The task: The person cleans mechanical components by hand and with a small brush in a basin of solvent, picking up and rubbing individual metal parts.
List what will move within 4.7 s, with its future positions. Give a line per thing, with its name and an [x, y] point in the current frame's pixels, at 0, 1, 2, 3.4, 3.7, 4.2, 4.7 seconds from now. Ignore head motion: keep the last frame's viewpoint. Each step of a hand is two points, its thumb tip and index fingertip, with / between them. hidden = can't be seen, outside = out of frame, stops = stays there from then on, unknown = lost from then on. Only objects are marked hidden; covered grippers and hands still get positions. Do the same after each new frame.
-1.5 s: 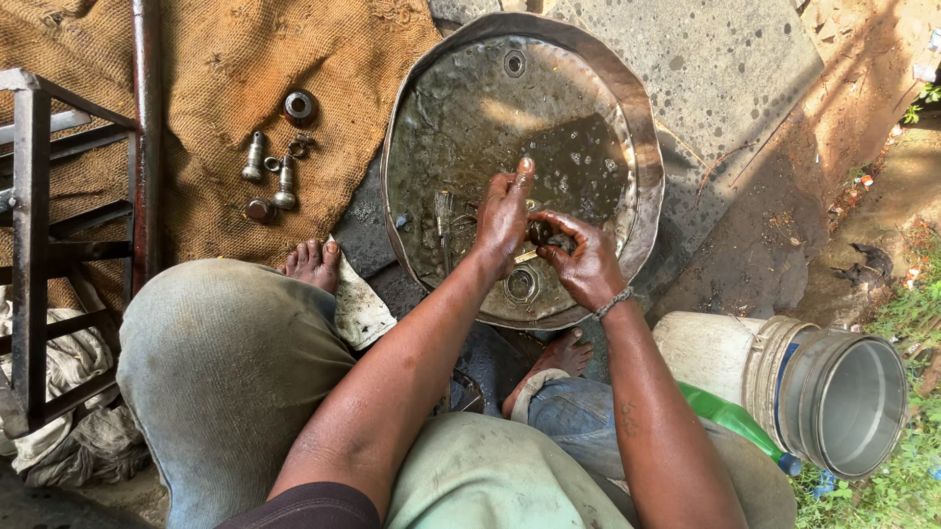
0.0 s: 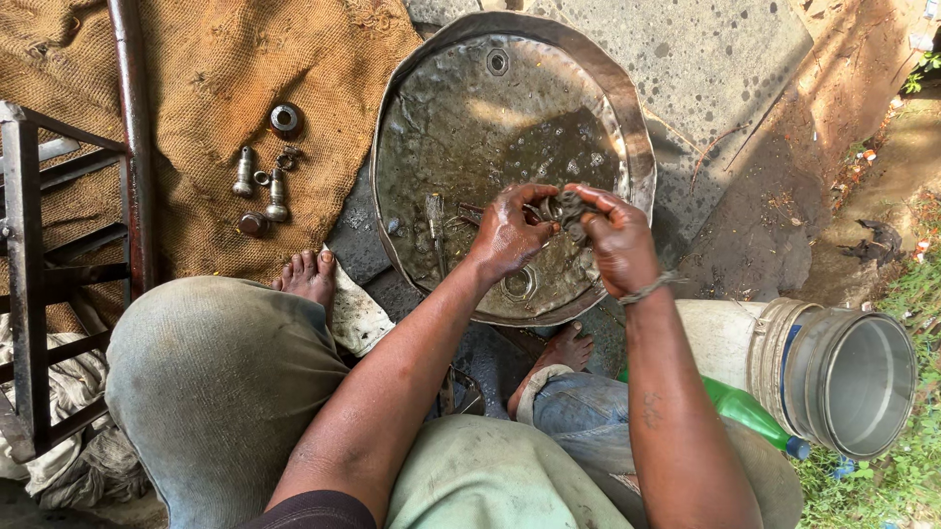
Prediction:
round metal bearing cup: [556, 209] [559, 213] hidden [540, 234] [539, 229] [538, 239] [537, 226]
small dark oily rag: [576, 217] [589, 239] hidden [589, 219] [557, 228] stops
left hand: [557, 228]/[556, 192] [555, 221]/[563, 198] [504, 196]/[496, 206] [542, 211]/[544, 220] [541, 224]/[548, 211] [545, 211]/[540, 218] [535, 212]/[533, 207]
right hand: [581, 219]/[570, 191] [592, 220]/[593, 215] [547, 256]/[555, 247] [579, 209]/[574, 196] [571, 181]/[561, 196] [583, 176]/[572, 207] [538, 234]/[538, 209]

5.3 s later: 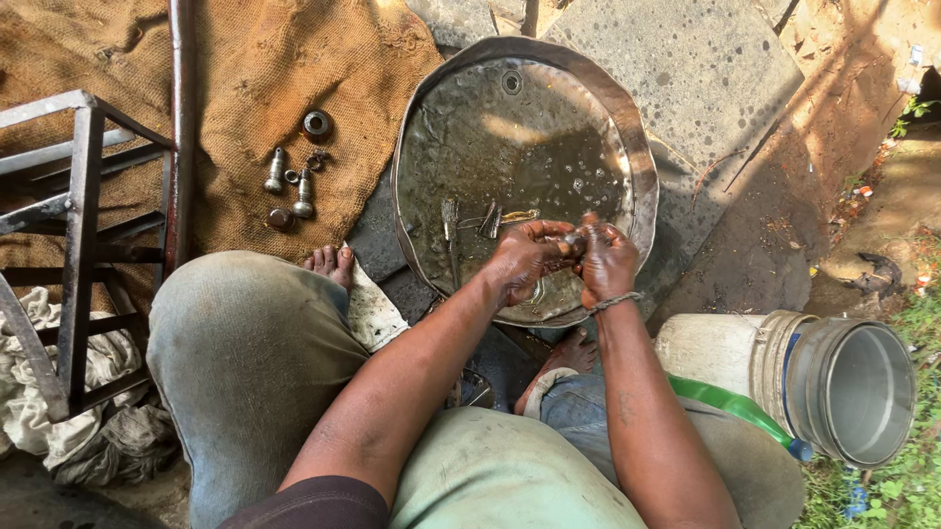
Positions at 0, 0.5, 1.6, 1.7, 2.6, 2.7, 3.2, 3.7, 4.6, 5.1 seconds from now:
round metal bearing cup: [570, 244] [572, 235] [568, 228] [569, 230] [557, 236] [556, 234] [571, 235] [574, 225] [557, 227] [548, 228]
small dark oily rag: [587, 244] [598, 243] [586, 259] [586, 261] [579, 261] [577, 260] [582, 261] [587, 261] [577, 251] [571, 245]
left hand: [566, 245]/[568, 232] [570, 244]/[572, 226] [564, 226]/[558, 220] [563, 225]/[558, 221] [552, 210]/[546, 201] [553, 205]/[552, 203] [556, 203]/[559, 205] [566, 238]/[569, 211] [527, 226]/[532, 234] [530, 216]/[542, 227]
right hand: [585, 225]/[585, 224] [577, 231]/[583, 226] [581, 230]/[581, 215] [584, 230]/[582, 213] [571, 242]/[566, 221] [565, 245]/[564, 222] [584, 222]/[567, 226] [590, 226]/[583, 230] [553, 257]/[555, 243] [548, 241]/[557, 213]

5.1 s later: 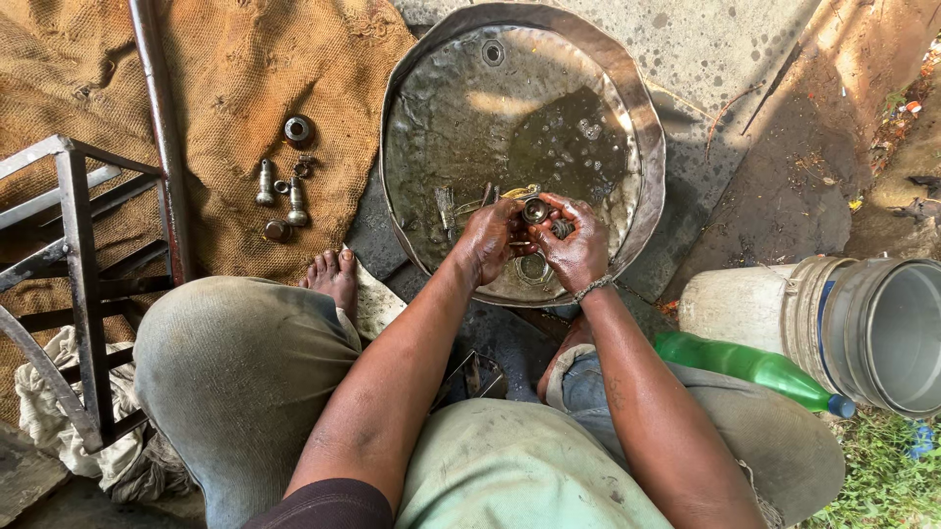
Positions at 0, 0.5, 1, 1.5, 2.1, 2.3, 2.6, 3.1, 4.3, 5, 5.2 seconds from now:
round metal bearing cup: [535, 210] [529, 220] [536, 230] [552, 225] [556, 187] [570, 198] [550, 222] [523, 206] stops
small dark oily rag: [560, 226] [557, 238] [561, 256] [579, 247] [588, 202] [604, 215] [587, 241] [554, 229] stops
left hand: [515, 199]/[530, 210] [511, 212]/[519, 216] [535, 222]/[548, 237] [535, 235]/[539, 235] [541, 191]/[543, 198] [554, 198]/[563, 204] [531, 218]/[541, 228] [509, 211]/[505, 201] [509, 207]/[508, 191] stops
right hand: [535, 225]/[541, 194] [522, 238]/[535, 205] [531, 260]/[542, 226] [543, 247]/[567, 206] [553, 198]/[572, 152] [562, 219]/[584, 169] [545, 240]/[564, 185] [517, 228]/[530, 176] stops

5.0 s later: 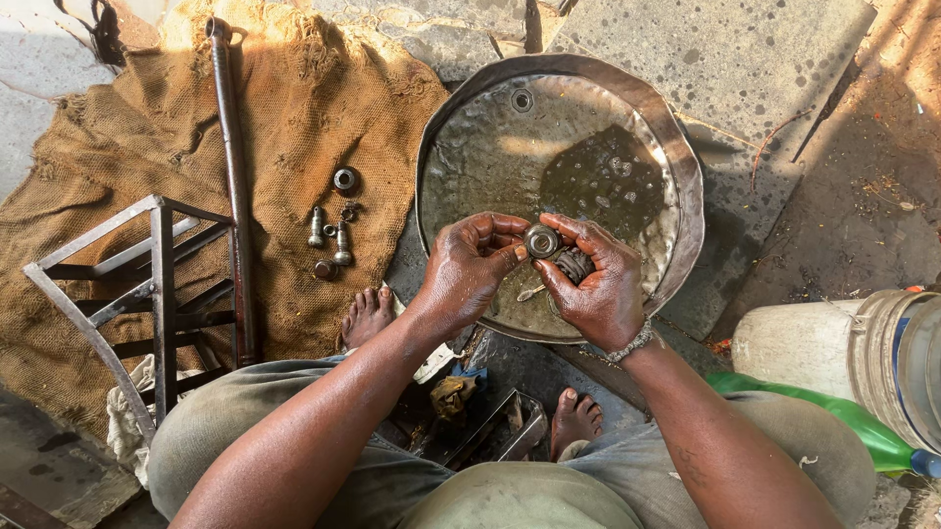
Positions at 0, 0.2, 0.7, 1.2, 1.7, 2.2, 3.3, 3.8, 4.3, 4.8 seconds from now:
round metal bearing cup: [541, 241] [541, 241] [540, 243] [542, 243] [540, 242] [540, 245] [534, 247] [544, 282] [548, 258] [526, 247]
small dark oily rag: [573, 264] [573, 265] [572, 266] [573, 267] [580, 264] [582, 262] [570, 261] [552, 300] [574, 271] [591, 240]
left hand: [527, 252]/[528, 233] [526, 253]/[527, 233] [527, 253]/[527, 234] [526, 253]/[526, 234] [527, 250]/[532, 225] [540, 269]/[536, 235] [518, 236]/[525, 235] [536, 296]/[580, 261] [556, 288]/[551, 239] [529, 275]/[532, 227]
right hand: [537, 266]/[545, 217] [538, 267]/[546, 218] [538, 268]/[545, 219] [537, 270]/[544, 220] [540, 268]/[547, 221] [555, 256]/[552, 233] [541, 262]/[556, 248] [544, 269]/[548, 263] [563, 258]/[560, 243] [576, 239]/[576, 226]

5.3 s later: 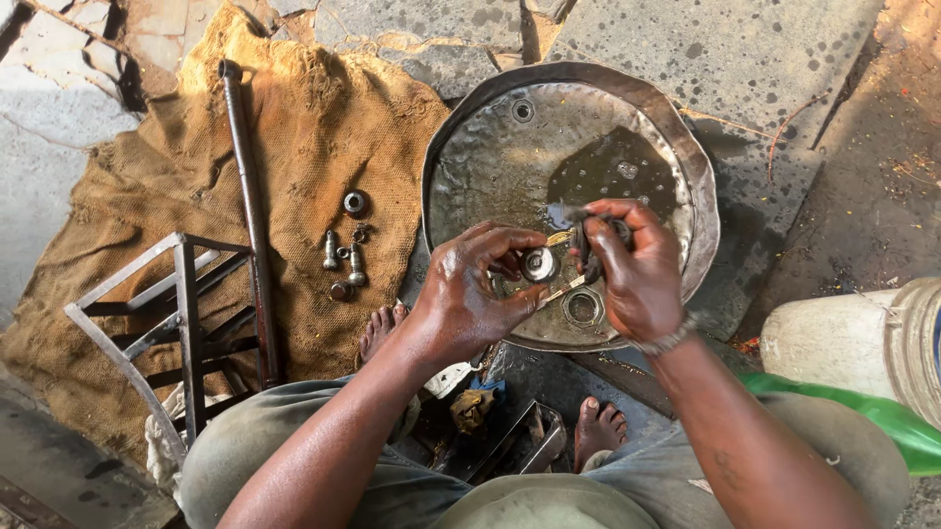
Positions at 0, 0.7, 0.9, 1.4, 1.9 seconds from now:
round metal bearing cup: [540, 264] [542, 263] [545, 262] [540, 242] [543, 255]
small dark oily rag: [600, 240] [564, 274] [567, 275] [555, 279] [583, 261]
left hand: [542, 295]/[543, 243] [525, 278]/[540, 245] [529, 265]/[535, 226] [525, 254]/[525, 221] [547, 278]/[552, 232]
right hand: [589, 222]/[590, 214] [566, 241]/[552, 244] [574, 241]/[556, 241] [550, 256]/[545, 250] [558, 260]/[572, 245]

